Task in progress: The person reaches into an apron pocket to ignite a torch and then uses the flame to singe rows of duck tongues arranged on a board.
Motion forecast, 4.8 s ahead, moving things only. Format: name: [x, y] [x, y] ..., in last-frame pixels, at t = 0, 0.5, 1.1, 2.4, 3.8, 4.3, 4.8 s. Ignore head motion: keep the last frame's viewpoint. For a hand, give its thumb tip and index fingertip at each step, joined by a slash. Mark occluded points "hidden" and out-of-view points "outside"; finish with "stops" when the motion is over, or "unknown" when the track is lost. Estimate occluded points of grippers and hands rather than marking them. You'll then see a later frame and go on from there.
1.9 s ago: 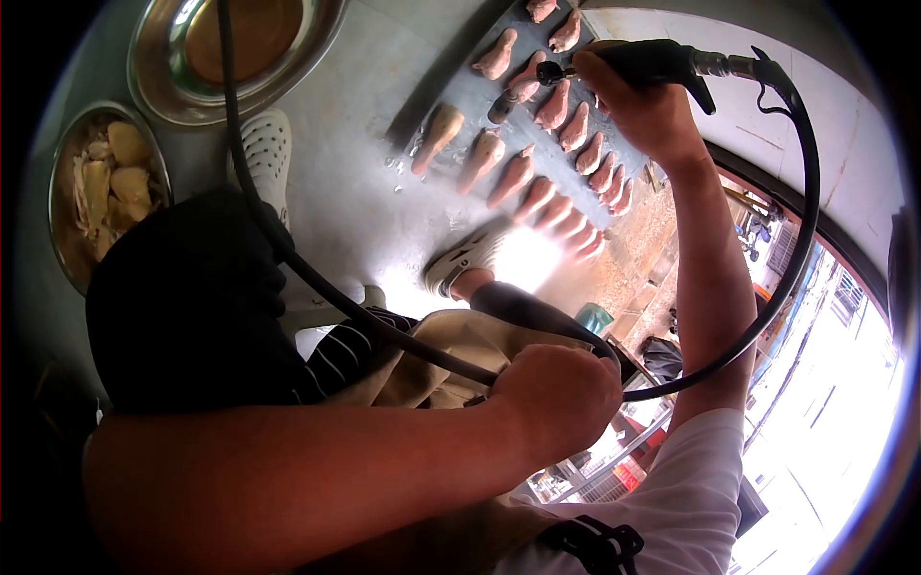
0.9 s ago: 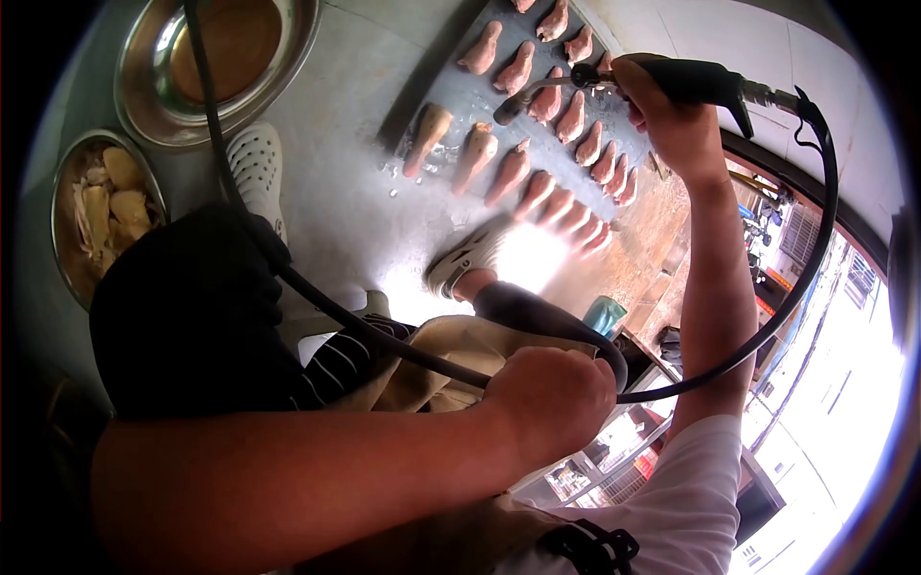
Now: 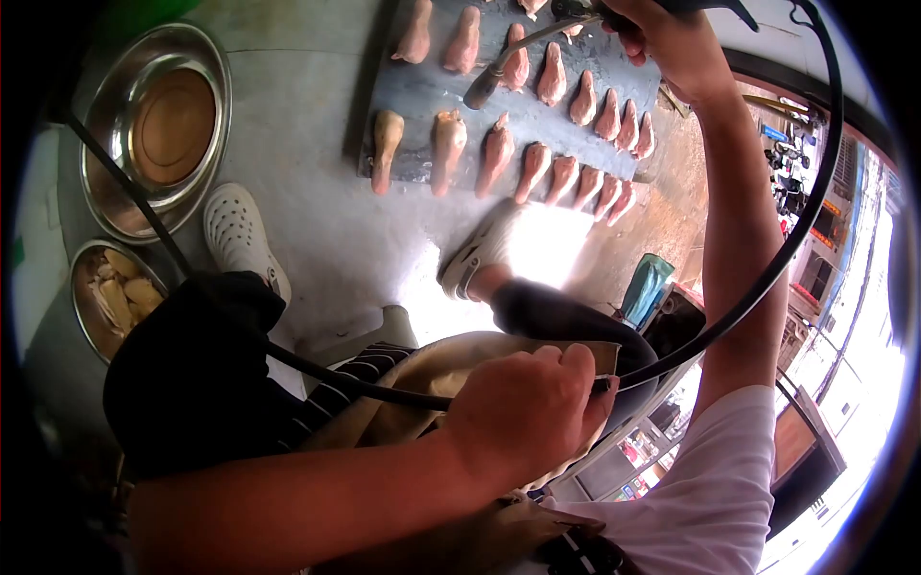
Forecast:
gas torch with black handle: [633, 7] [663, 24] [654, 15] [590, 340] [531, 391] stops
black rubber gas hose: [435, 402] [439, 401] [430, 408] [435, 460] [458, 443] stops
left hand: [610, 386]/[562, 388] [606, 388]/[562, 390] [600, 398]/[556, 400] [478, 512]/[482, 503] [510, 480]/[507, 471] stops
right hand: outside/[615, 18] [631, 6]/[634, 36] [603, 4]/[606, 39] [553, 313]/[570, 280] [522, 376]/[528, 360] [517, 372]/[518, 362] [523, 375]/[530, 363]

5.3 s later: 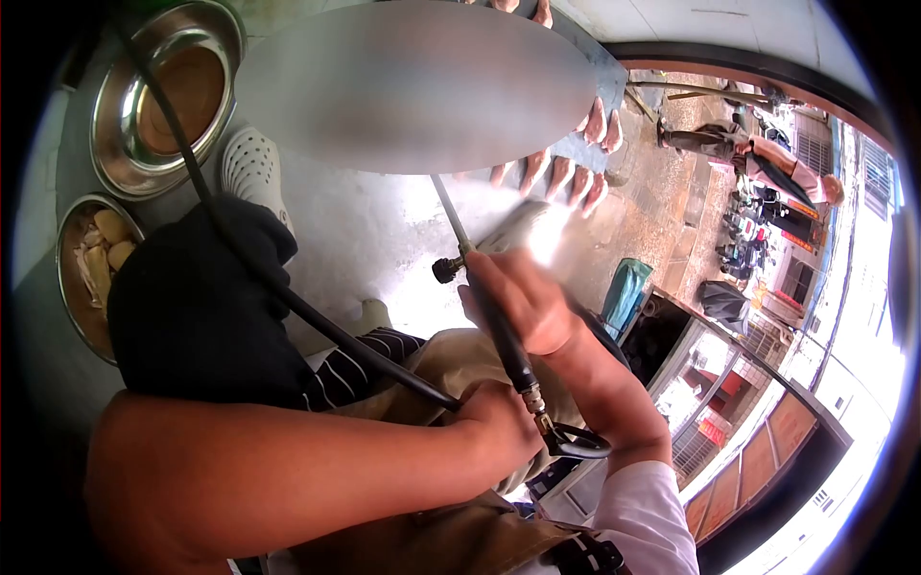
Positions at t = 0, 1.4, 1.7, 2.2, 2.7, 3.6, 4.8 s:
gas torch with black handle: [489, 309] [490, 297] [484, 297] [485, 292] [523, 258] outside outside
black rubber gas hose: [443, 400] [458, 394] [457, 394] [460, 390] [463, 387] [485, 369] [487, 359]
left hand: [499, 442]/[506, 429] [514, 426]/[515, 424] [527, 427]/[522, 425] [529, 419]/[523, 407] [542, 416]/[536, 409] [641, 377]/[619, 359] [642, 361]/[618, 345]
right hand: [473, 283]/[474, 252] [497, 275]/[481, 238] [491, 278]/[474, 234] [486, 267]/[472, 225] [497, 226]/[496, 202] outside/[499, 7] outside/[528, 11]

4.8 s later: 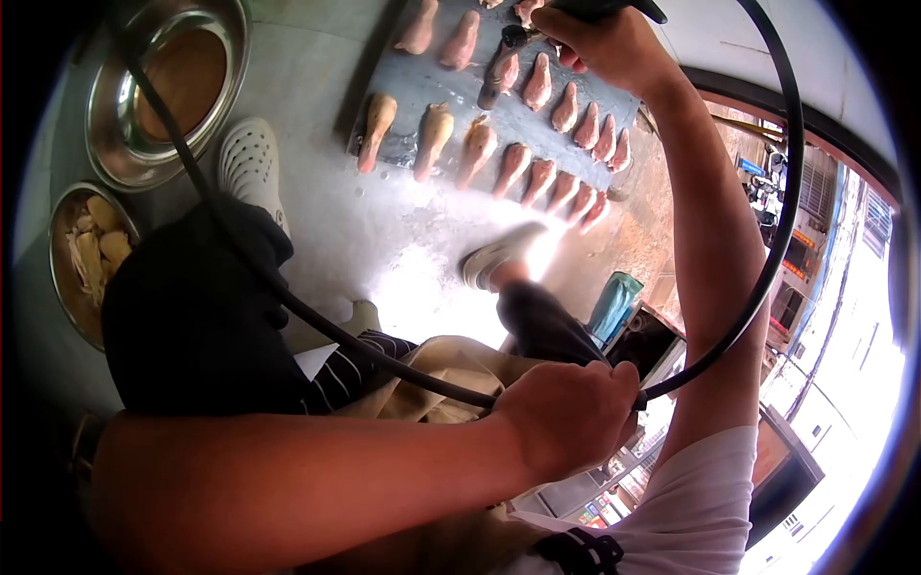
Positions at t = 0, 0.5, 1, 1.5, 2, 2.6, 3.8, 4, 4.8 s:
gas torch with black handle: [578, 9] [650, 35] [649, 71] [665, 67] [685, 86] [689, 93] [682, 157] [650, 232] [575, 333]
black rubber gas hose: [478, 400] [483, 382] [494, 364] [489, 369] [490, 367] [494, 361] [468, 383] [452, 393] [440, 407]
left hand: [624, 416]/[603, 399] [621, 388]/[600, 371] [625, 368]/[600, 354] [622, 377]/[599, 360] [621, 374]/[594, 358] [621, 363]/[594, 356] [595, 395]/[571, 388] [553, 417]/[542, 412] [513, 445]/[505, 442]
right hand: [546, 15]/[561, 38] [627, 30]/[627, 49] [655, 53]/[649, 67] [632, 55]/[629, 72] [658, 73]/[652, 87] [664, 82]/[657, 99] [658, 136]/[640, 142] [623, 211]/[627, 194] [560, 300]/[561, 292]

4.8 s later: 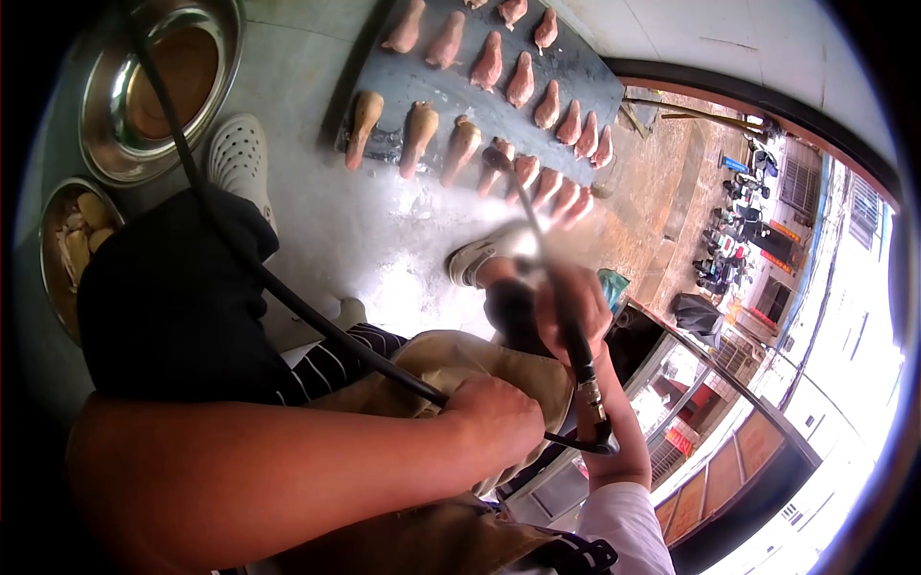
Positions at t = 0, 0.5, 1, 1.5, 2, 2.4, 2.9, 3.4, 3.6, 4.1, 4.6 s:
gas torch with black handle: [564, 313] [566, 328] [560, 335] [537, 338] [519, 323] [521, 321] [558, 327] [549, 308] [551, 311] [546, 298] [547, 304]
black rubber gas hose: [432, 395] [432, 393] [429, 396] [428, 400] [428, 400] [426, 407] [461, 399] [468, 391] stops
left hand: [507, 432]/[498, 429] [503, 431]/[497, 427] [502, 431]/[494, 427] [500, 436]/[492, 430] [505, 434]/[495, 429] [508, 440]/[495, 435] [523, 441]/[517, 435] [527, 425]/[520, 422] [531, 428]/[525, 421] [538, 420]/[529, 419] [539, 423]/[530, 419]
right hand: [547, 282]/[548, 272] [551, 296]/[553, 287] [547, 304]/[557, 287] [521, 320]/[529, 301] [508, 310]/[518, 276] [511, 301]/[522, 275] [543, 303]/[550, 283] [535, 286]/[542, 260] [535, 288]/[543, 261] [531, 278]/[538, 245] [531, 282]/[538, 249]

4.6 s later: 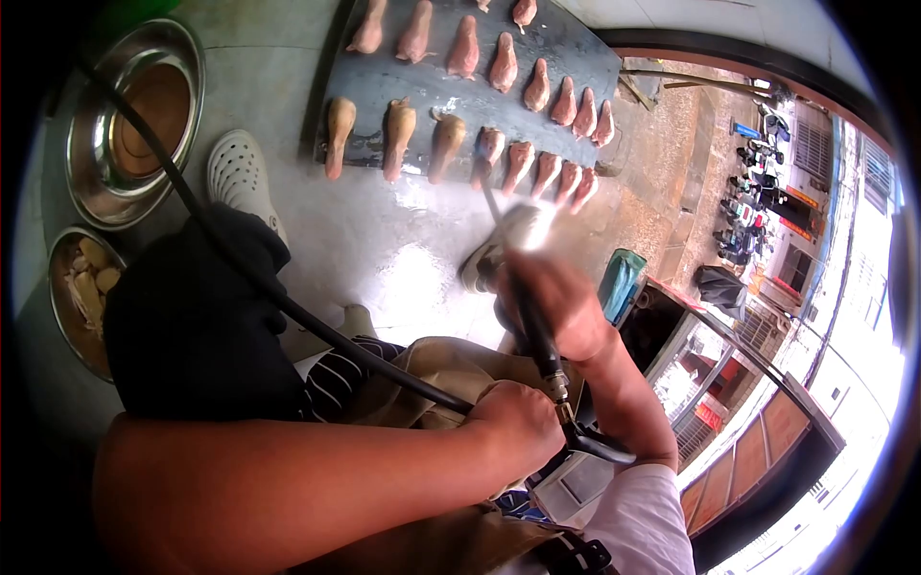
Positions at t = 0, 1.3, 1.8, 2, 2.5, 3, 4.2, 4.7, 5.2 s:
gas torch with black handle: [528, 313] [634, 29] [575, 27] [571, 25] [571, 19] [584, 16] [661, 52] [677, 240] [626, 301]
black rubber gas hose: [458, 404] [501, 351] [506, 336] [507, 332] [508, 333] [506, 335] [489, 357] [452, 378] [446, 376]
left hand: [531, 434]/[522, 430] [632, 360]/[612, 340] unknown
right hand: [511, 288]/[513, 254] [636, 9]/[638, 31] outside/[607, 13] outside/[600, 13] outside/[596, 8] outside/[596, 12] [636, 43]/[628, 51] [654, 221]/[653, 200] [604, 273]/[616, 254]

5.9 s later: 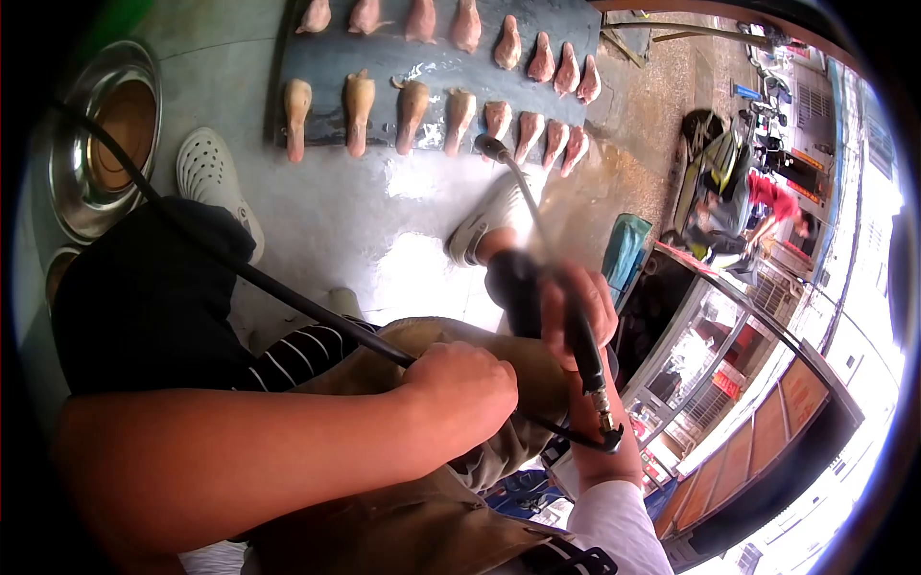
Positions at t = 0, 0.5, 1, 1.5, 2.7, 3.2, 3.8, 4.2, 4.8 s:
gas torch with black handle: [573, 313] [557, 317] [535, 306] [549, 302] [532, 292] [541, 282] [632, 16] outside outside
black rubber gas hose: [400, 358] [393, 359] [390, 356] [391, 355] [393, 356] [399, 352] [448, 327] [447, 314] [450, 310]
left hand: [475, 400]/[471, 392] [476, 396]/[470, 391] [475, 395]/[470, 390] [479, 393]/[473, 387] [479, 391]/[472, 384] [483, 390]/[477, 384] [559, 374]/[543, 362] [588, 361]/[569, 329] [592, 352]/[574, 315]
right hand: [551, 285]/[556, 274] [538, 291]/[545, 274] [521, 286]/[535, 255] [535, 275]/[547, 251] [520, 266]/[527, 241] [523, 248]/[530, 222] [584, 10]/[579, 28] outside outside

